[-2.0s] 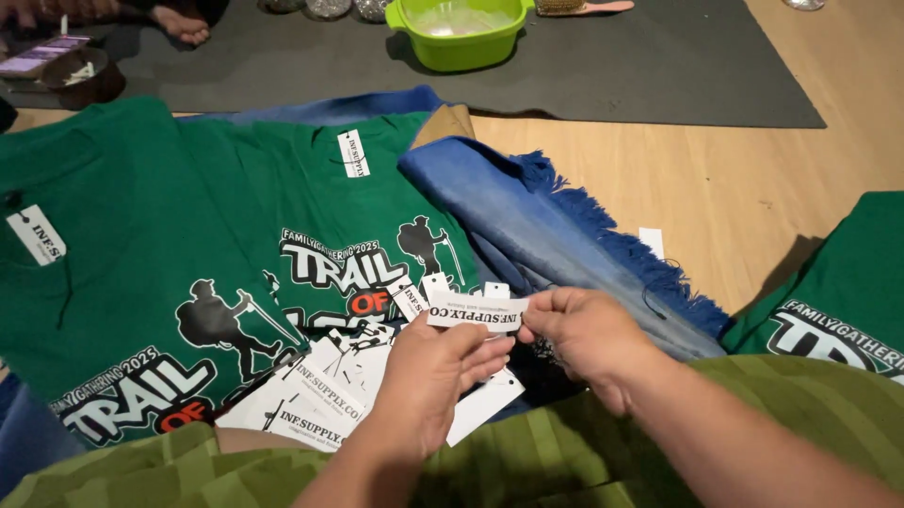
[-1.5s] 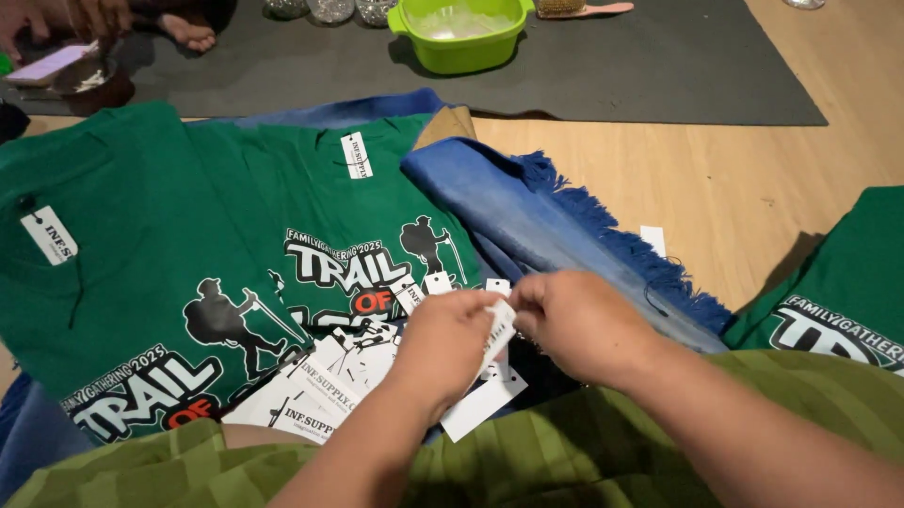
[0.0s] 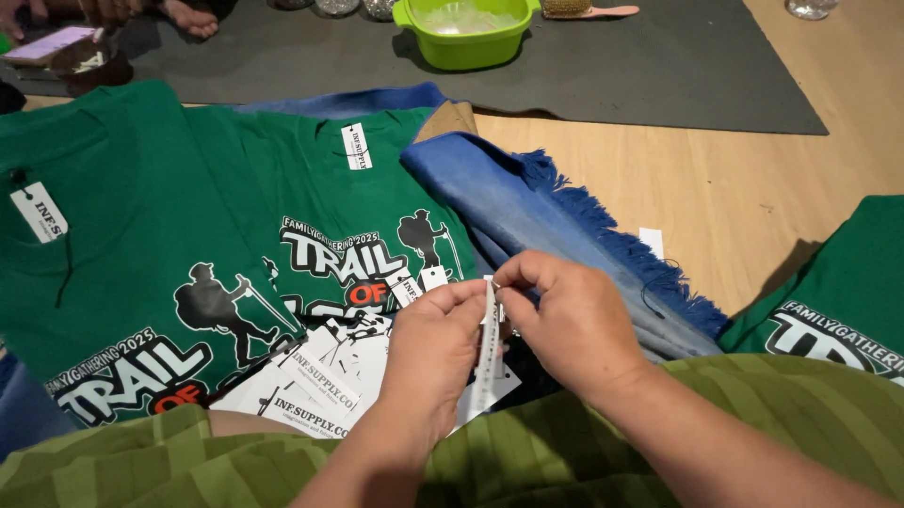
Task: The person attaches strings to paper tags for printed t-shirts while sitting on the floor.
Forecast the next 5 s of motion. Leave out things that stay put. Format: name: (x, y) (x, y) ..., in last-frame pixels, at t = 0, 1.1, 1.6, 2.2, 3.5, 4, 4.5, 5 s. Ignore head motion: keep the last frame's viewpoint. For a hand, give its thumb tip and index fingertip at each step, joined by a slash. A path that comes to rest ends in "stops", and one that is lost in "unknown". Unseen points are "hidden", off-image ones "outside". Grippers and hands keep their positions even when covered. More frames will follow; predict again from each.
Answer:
white paper hang tag: (489, 343) (490, 370) (472, 360) (493, 346) (481, 353) (497, 372) (502, 365) (479, 360)
thin black tag string: (499, 294) (505, 307) (494, 317) hidden (488, 307) (493, 308) stops
left hand: (486, 299)/(500, 291) (488, 348)/(497, 312) (466, 337)/(479, 310) (502, 301)/(515, 308) (466, 306)/(484, 291) (480, 306)/(497, 304) (484, 313)/(494, 298) (484, 305)/(484, 293)
right hand: (508, 298)/(501, 293) (519, 301)/(502, 293) (508, 330)/(512, 317) (508, 310)/(501, 323) (507, 310)/(503, 318) (499, 310)/(500, 325) (513, 312)/(511, 325) (508, 317)/(510, 330)

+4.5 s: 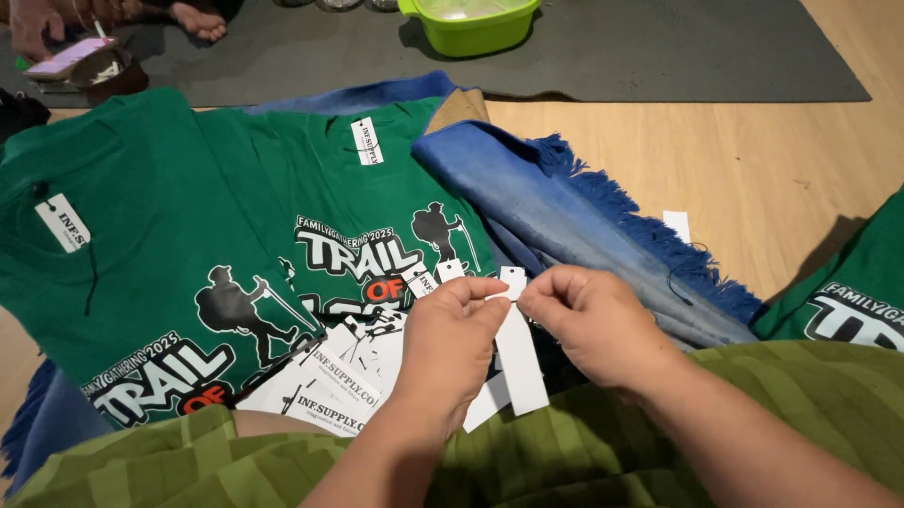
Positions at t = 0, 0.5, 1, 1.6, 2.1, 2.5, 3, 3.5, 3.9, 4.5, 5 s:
white paper hang tag: (520, 358) (496, 354) (496, 349) (492, 357) (485, 353) (494, 365) (503, 357) (500, 359) (490, 362) (491, 380) (508, 388)
left hand: (499, 306)/(509, 290) (499, 297)/(499, 285) (492, 295)/(492, 285) (500, 294)/(514, 302) (482, 286)/(489, 286) (496, 296)/(514, 303) (491, 292)/(485, 274) (493, 304)/(506, 301) (491, 293)/(504, 300) (488, 315)/(502, 310) (492, 308)/(501, 304)
right hand: (529, 304)/(528, 317) (525, 309)/(528, 322) (520, 304)/(521, 317) (525, 304)/(526, 317) (514, 303)/(509, 311) (517, 309)/(517, 325) (520, 299)/(515, 309) (518, 311)/(516, 327) (515, 314)/(528, 324) (512, 323)/(505, 300) (514, 324)/(524, 334)

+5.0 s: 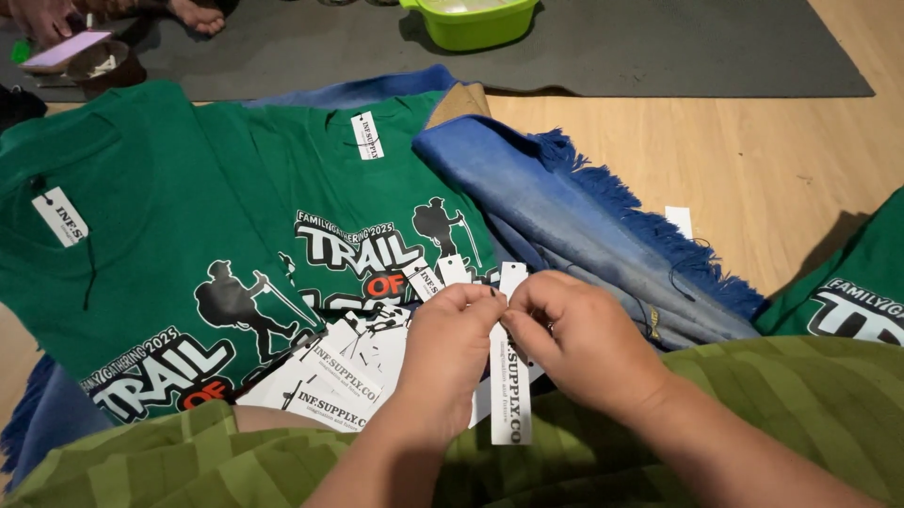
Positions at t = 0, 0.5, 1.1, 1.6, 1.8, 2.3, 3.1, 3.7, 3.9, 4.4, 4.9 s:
white paper hang tag: (510, 384) (491, 342) (386, 348) (379, 345) stops
white paper hang tag: (453, 271) (453, 271) (453, 271) (453, 271) (453, 271) (453, 271) (453, 271) (480, 291) (491, 290) (509, 291) (510, 286)
thin black tag string: (497, 295) (516, 310) (439, 312) (382, 314) (382, 314) (382, 314) (382, 314) hidden hidden hidden hidden
thin black tag string: hidden hidden hidden hidden (537, 341) (552, 324) (609, 301) (601, 331) (579, 336) (583, 338) hidden
left hand: (493, 304)/(502, 300) (503, 341)/(514, 335) (400, 346)/(394, 319) (523, 379)/(517, 341) (530, 360)/(532, 365) (543, 375)/(524, 306) (539, 374)/(538, 347) (482, 325)/(451, 309) (487, 319)/(465, 317) (480, 333)/(479, 333) (524, 324)/(520, 298)
right hand: (515, 320)/(525, 331) (531, 301)/(533, 314) (579, 337)/(575, 323) (557, 350)/(547, 342) (553, 347)/(542, 338) (575, 333)/(567, 326) (630, 275)/(622, 263) (612, 320)/(612, 311) (603, 346)/(590, 336) (604, 345)/(592, 333) (566, 264)/(557, 268)

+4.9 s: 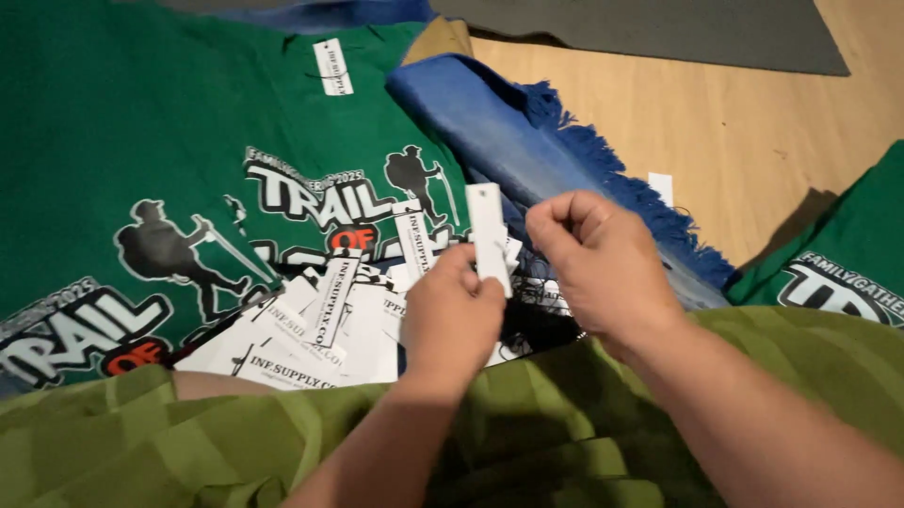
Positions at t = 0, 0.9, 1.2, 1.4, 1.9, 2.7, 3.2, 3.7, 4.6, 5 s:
white paper hang tag: (489, 237) (520, 254) (509, 308) (490, 326) (499, 336) (469, 355) (474, 358) (484, 359) (512, 382) (476, 363)
left hand: (489, 288)/(484, 261) (496, 302)/(504, 265) (505, 256)/(533, 292) (502, 263)/(509, 283) (499, 250)/(507, 257) (479, 293)/(491, 316) (477, 302)/(493, 307) (475, 300)/(490, 307) (486, 310)/(494, 309) (477, 304)/(484, 292)
right hand: (536, 225)/(526, 229) (545, 214)/(543, 198) (532, 249)/(529, 248) (514, 281)/(513, 273) (504, 251)/(518, 288) (624, 224)/(615, 228) (512, 316)/(498, 314) (510, 306)/(495, 304) (503, 322)/(500, 327) (498, 309)/(501, 317)

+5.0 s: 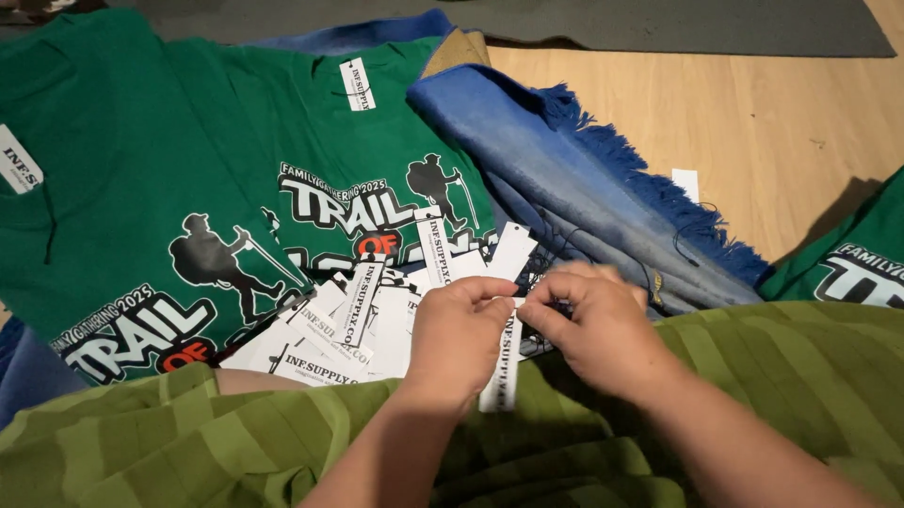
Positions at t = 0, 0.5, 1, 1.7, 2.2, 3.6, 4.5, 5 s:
white paper hang tag: (503, 360) (512, 365) (515, 340) (528, 341) (517, 331) (492, 347) (490, 351) (495, 338)
thin black tag string: hidden hidden (519, 283) (508, 299) (510, 285) (511, 289) stops
left hand: (506, 303)/(512, 292) (503, 287)/(513, 289) (528, 286)/(523, 286) (489, 282)/(502, 287) (489, 272)/(488, 274) (499, 291)/(505, 295) (494, 292)/(495, 292) (500, 286)/(489, 281)
right hand: (527, 309)/(530, 316) (524, 313)/(515, 321) (541, 299)/(529, 309) (533, 302)/(520, 310) (523, 286)/(514, 293) (517, 299)/(513, 303) (521, 310)/(515, 313) (510, 293)/(506, 301)

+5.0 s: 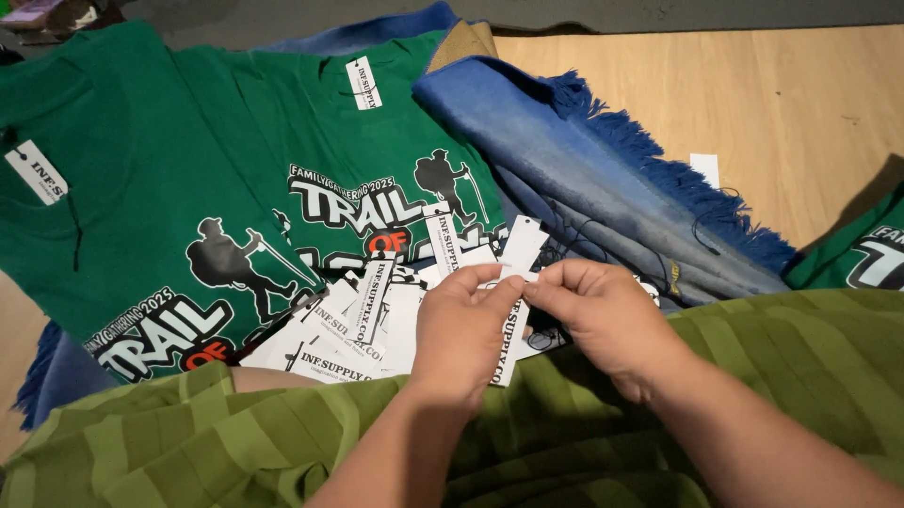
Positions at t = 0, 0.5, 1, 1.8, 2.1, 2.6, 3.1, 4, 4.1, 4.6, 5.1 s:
white paper hang tag: (510, 334) (506, 337) (504, 339) (514, 344) (512, 342) (510, 333) (515, 344) (514, 343) (515, 342) (494, 344) (553, 348)
thin black tag string: (519, 287) (518, 284) (515, 281) (517, 272) (517, 269) (518, 280) hidden hidden hidden (502, 288) (515, 288)
left hand: (513, 281)/(504, 276) (506, 273)/(513, 282) (502, 276)/(504, 270) (519, 284)/(531, 298) (516, 280)/(528, 296) (502, 267)/(503, 277) (514, 272)/(542, 304) (500, 269)/(539, 299) (498, 264)/(541, 295) (485, 262)/(505, 284) (520, 298)/(519, 297)
right hand: (524, 288)/(520, 297) (531, 287)/(525, 299) (534, 284)/(526, 294) (538, 291)/(537, 275) (538, 286)/(534, 292) (532, 284)/(529, 291) (517, 295)/(508, 298) (520, 295)/(512, 302) (520, 294)/(517, 304) (522, 300)/(510, 298) (523, 287)/(511, 290)

